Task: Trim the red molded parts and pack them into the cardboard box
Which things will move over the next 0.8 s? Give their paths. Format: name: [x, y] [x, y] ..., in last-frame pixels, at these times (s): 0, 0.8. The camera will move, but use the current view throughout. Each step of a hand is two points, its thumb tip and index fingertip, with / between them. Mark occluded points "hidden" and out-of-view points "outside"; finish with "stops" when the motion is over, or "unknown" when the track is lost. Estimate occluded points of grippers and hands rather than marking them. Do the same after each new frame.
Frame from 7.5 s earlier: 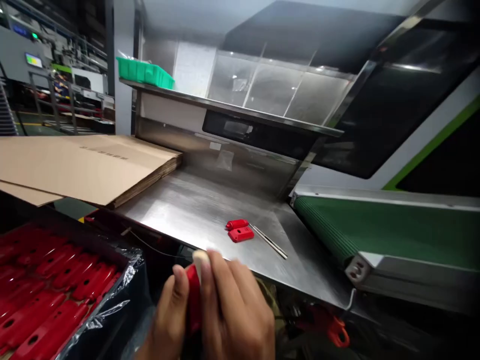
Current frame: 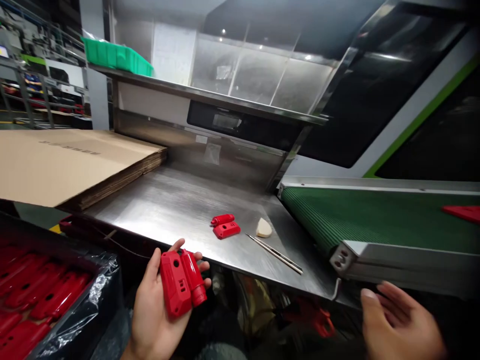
red molded plastic part: [182, 281] [198, 252]
left hand: [167, 253]/[183, 242] [190, 228]/[202, 227]
right hand: [360, 292]/[379, 286] [341, 298]/[337, 296]

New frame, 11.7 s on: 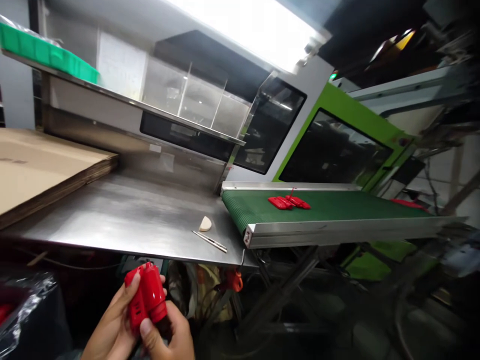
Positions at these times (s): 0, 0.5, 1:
red molded plastic part: [145, 296] [136, 316] [125, 350]
metal tweezers: [211, 241] [195, 235] [169, 339]
left hand: [148, 283]/[147, 268] [135, 286]/[146, 284] [120, 309]/[130, 307]

